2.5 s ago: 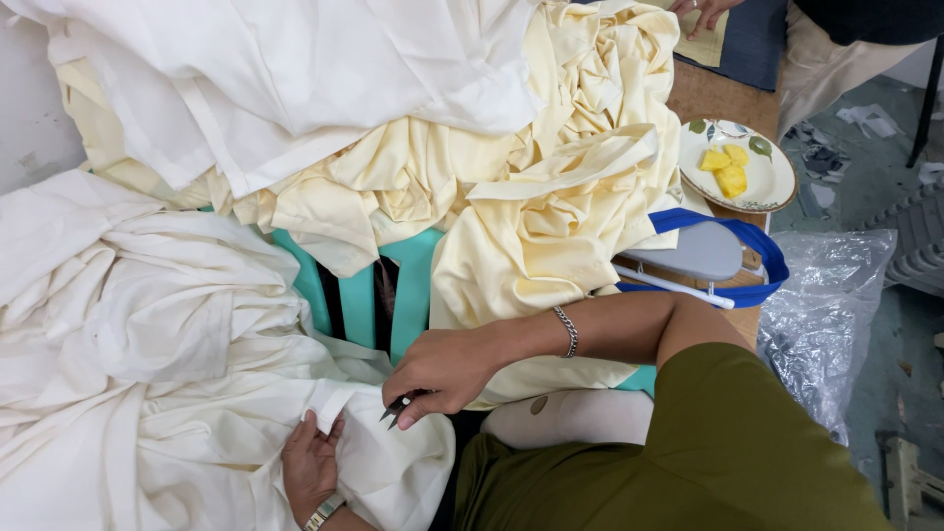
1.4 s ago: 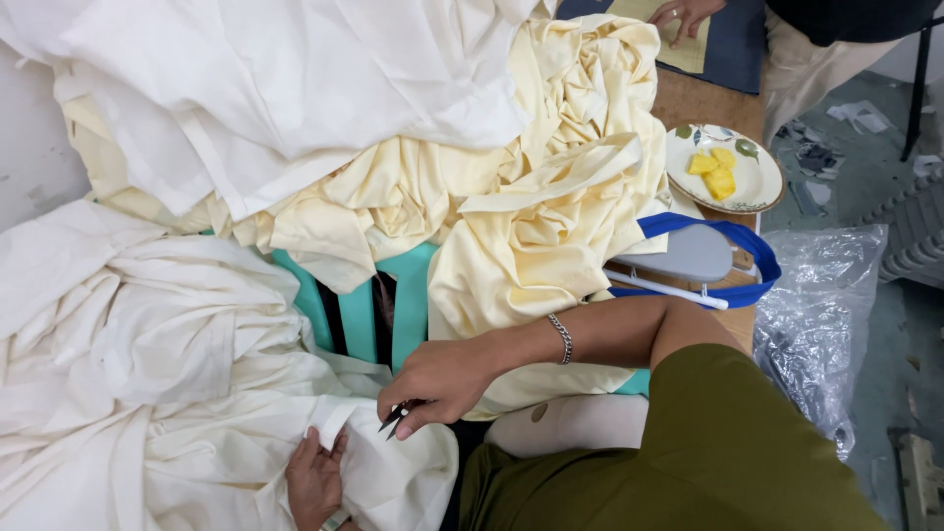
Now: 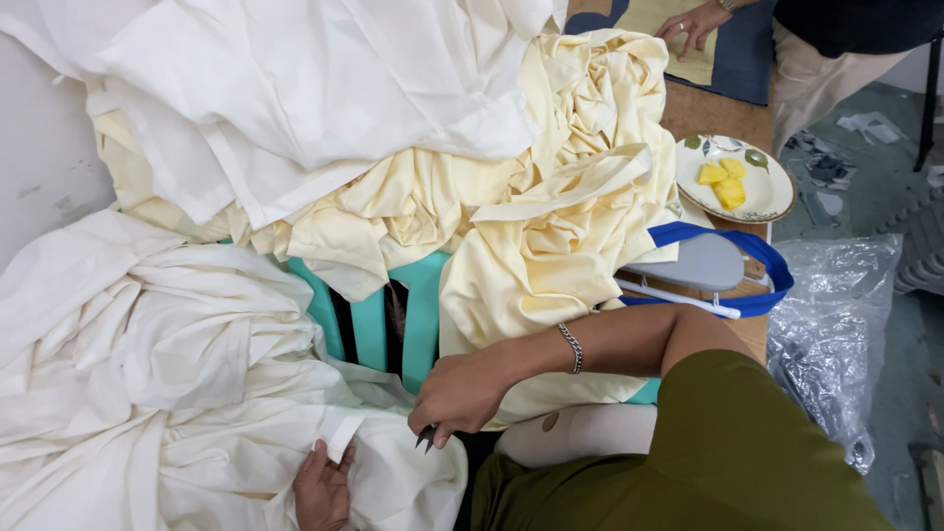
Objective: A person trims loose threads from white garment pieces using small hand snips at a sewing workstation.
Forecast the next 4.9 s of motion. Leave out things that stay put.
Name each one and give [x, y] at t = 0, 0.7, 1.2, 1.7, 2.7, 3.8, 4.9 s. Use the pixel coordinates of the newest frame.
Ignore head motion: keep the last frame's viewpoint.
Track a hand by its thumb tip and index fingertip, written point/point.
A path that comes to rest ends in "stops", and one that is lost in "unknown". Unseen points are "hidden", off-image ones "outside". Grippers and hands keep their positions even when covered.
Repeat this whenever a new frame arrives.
left hand: [319, 442]/[330, 435] [317, 448]/[331, 444] [320, 449]/[331, 442] [321, 445]/[333, 439] [317, 447]/[328, 440] [321, 445]/[330, 439] [418, 443]/[410, 470]

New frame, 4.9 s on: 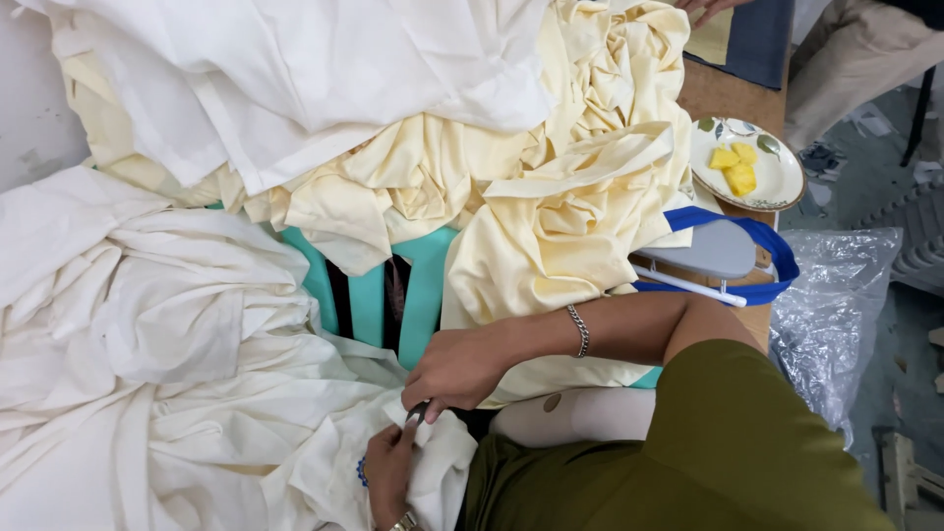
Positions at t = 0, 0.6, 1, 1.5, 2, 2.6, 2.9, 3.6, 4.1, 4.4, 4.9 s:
small red-handled thread snips: [419, 412] [423, 403] [424, 386] [405, 366] [408, 326] [412, 329] [410, 348] [417, 352] [421, 358] [424, 347] [423, 335]
white garment with blue and yellow logo: [372, 460] [374, 458] [373, 455] [386, 455] [380, 378] [383, 362] [385, 386] [409, 413] [410, 414] [416, 416] [417, 414]
left hand: [415, 422]/[406, 449] [431, 441]/[429, 466] [442, 447]/[433, 477] [420, 406]/[386, 436] [391, 353]/[403, 355] [398, 373]/[400, 362] [385, 369]/[394, 355] [384, 397]/[398, 381] [394, 394]/[372, 423] [408, 397]/[406, 385] [415, 407]/[414, 409]
right hand: [428, 422]/[422, 410] [428, 426]/[417, 403] [426, 403]/[424, 382] [415, 368]/[410, 349] [393, 337]/[385, 324] [401, 341]/[367, 315] [393, 365]/[382, 338] [401, 368]/[411, 369] [402, 376]/[428, 379] [396, 363]/[434, 367] [399, 351]/[430, 354]

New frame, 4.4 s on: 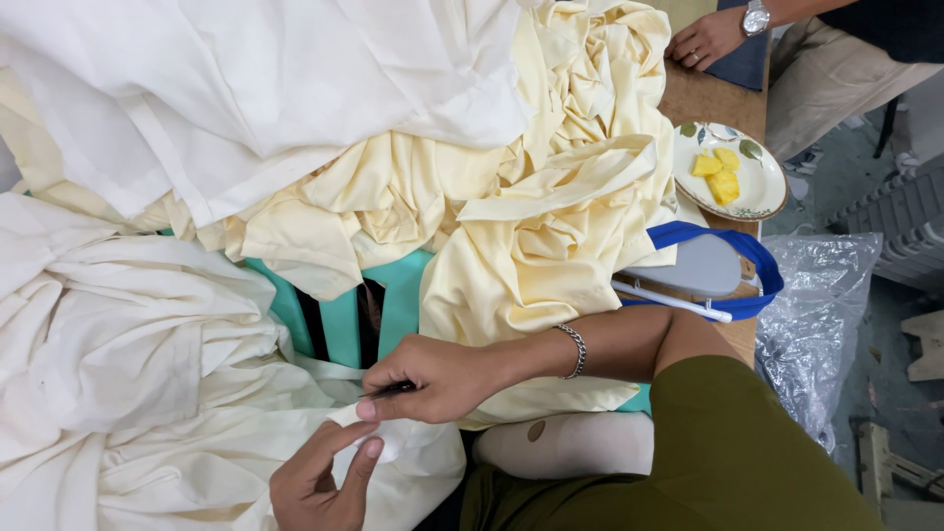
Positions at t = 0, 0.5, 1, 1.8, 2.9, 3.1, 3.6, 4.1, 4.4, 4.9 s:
small red-handled thread snips: [392, 389] [391, 377] [384, 397] [391, 403] [401, 408] [400, 406] [399, 398] [405, 427] [411, 421] [402, 409]
white garment with blue and yellow logo: [386, 463] [387, 463] [380, 468] [384, 475] [377, 482] [376, 481] [382, 489] [380, 493] [380, 492] [382, 481]
left hand: [379, 439]/[376, 426] [385, 453]/[385, 454] [360, 443]/[362, 446] [380, 439]/[380, 445] [409, 451]/[413, 443] [409, 439]/[409, 445] [401, 457]/[400, 475] [391, 447]/[398, 458] [388, 446]/[392, 463] [386, 438]/[390, 435]
right hand: [361, 412]/[405, 409] [364, 398]/[400, 396] [367, 435]/[344, 408] [368, 425]/[390, 429] [378, 427]/[422, 409] [379, 423]/[422, 405] [375, 433]/[352, 404] [400, 464]/[394, 444] [405, 442]/[423, 439] [381, 423]/[424, 407]

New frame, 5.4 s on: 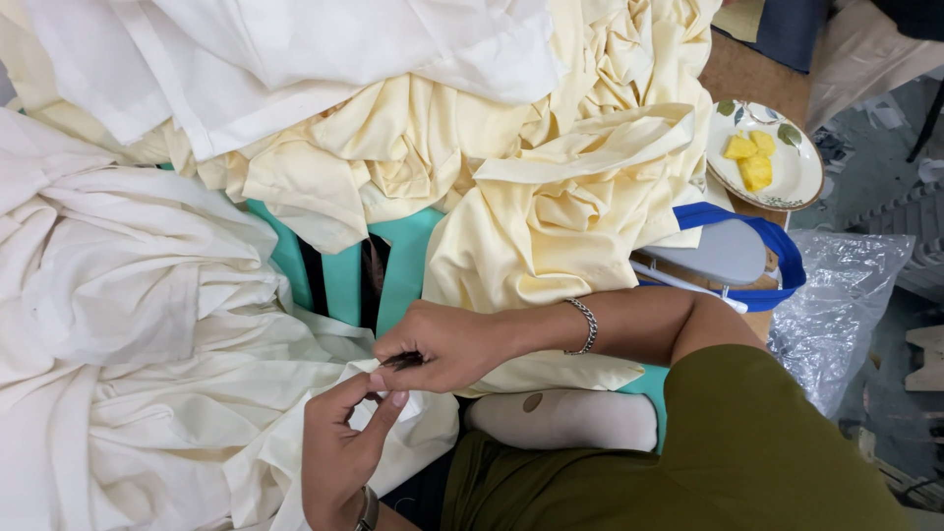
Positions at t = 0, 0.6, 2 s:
small red-handled thread snips: [401, 360] [398, 341] [407, 339]
left hand: [400, 390]/[401, 398] [379, 420]/[387, 427] [373, 414]/[369, 437]
right hand: [372, 380]/[425, 363] [366, 364]/[419, 343] [373, 360]/[420, 350]

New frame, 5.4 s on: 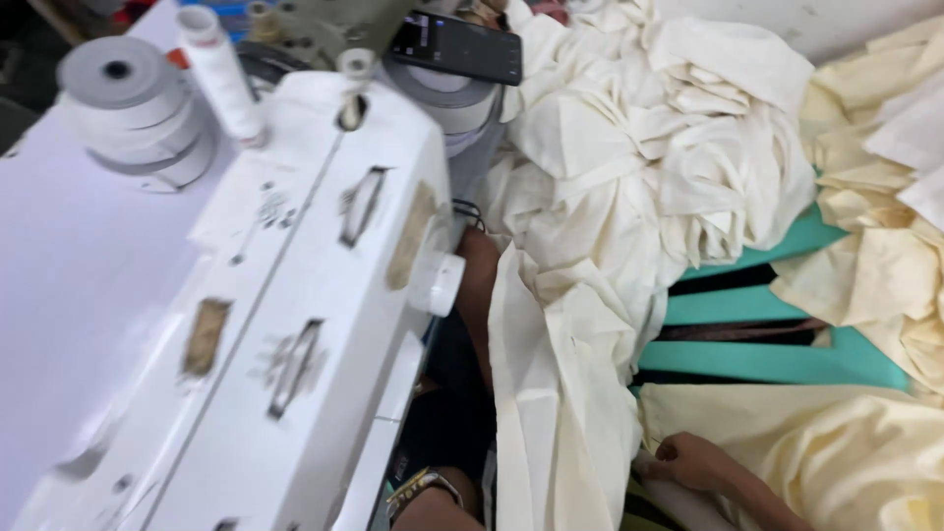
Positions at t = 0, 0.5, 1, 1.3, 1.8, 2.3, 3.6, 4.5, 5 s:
small red-handled thread snips: hidden hidden hidden [535, 293] [555, 361] [583, 454] [607, 515] outside outside
white garment with blue and yellow logo: hidden hidden [520, 430] [521, 427] [535, 351] [557, 432] outside outside outside
right hand: [643, 469]/[658, 467] [663, 481]/[634, 463] [622, 306]/[640, 315] [530, 307]/[548, 305] [584, 422]/[532, 411] [564, 474]/[574, 477] outside/[581, 501] outside/[593, 529] outside

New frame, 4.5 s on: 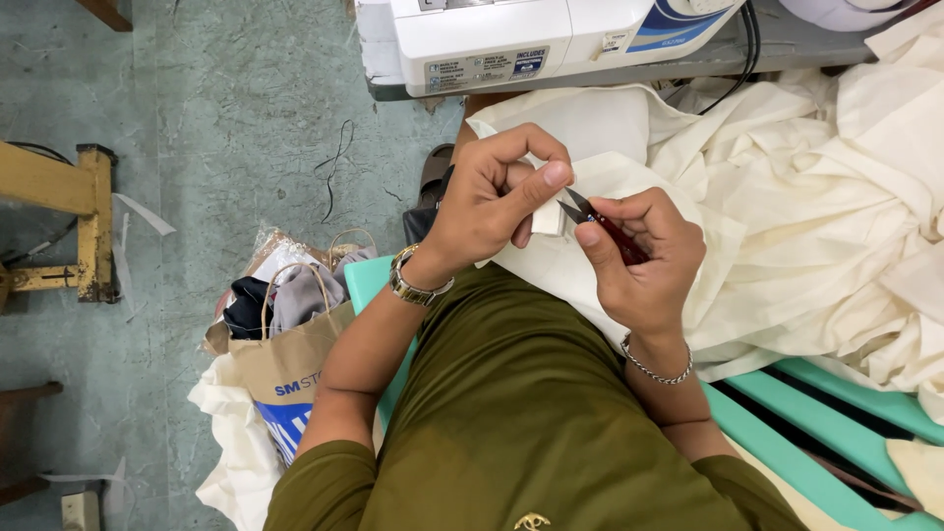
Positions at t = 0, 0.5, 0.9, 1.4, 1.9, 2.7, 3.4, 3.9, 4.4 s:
small red-handled thread snips: [602, 227] [594, 228] [626, 207] [663, 190] [858, 218] [858, 205] [631, 219] [632, 222] [644, 223]
white garment with blue and yellow logo: [587, 207] [593, 198] [585, 202] [577, 206] [597, 210] [610, 215] [602, 210] stops
left hand: [557, 168]/[574, 172] [556, 174]/[571, 179] [555, 172]/[567, 183] [535, 164]/[556, 164] [595, 219]/[569, 201] [581, 217]/[592, 150] [589, 213]/[578, 111] [593, 235]/[595, 130] [571, 203]/[588, 152]
right hand: [589, 223]/[598, 211] [580, 222]/[590, 215] [619, 216]/[614, 180] [637, 183]/[628, 192] [812, 217]/[790, 225] [904, 206]/[841, 193] [616, 213]/[626, 213] [618, 217]/[632, 219] [576, 245]/[621, 206]

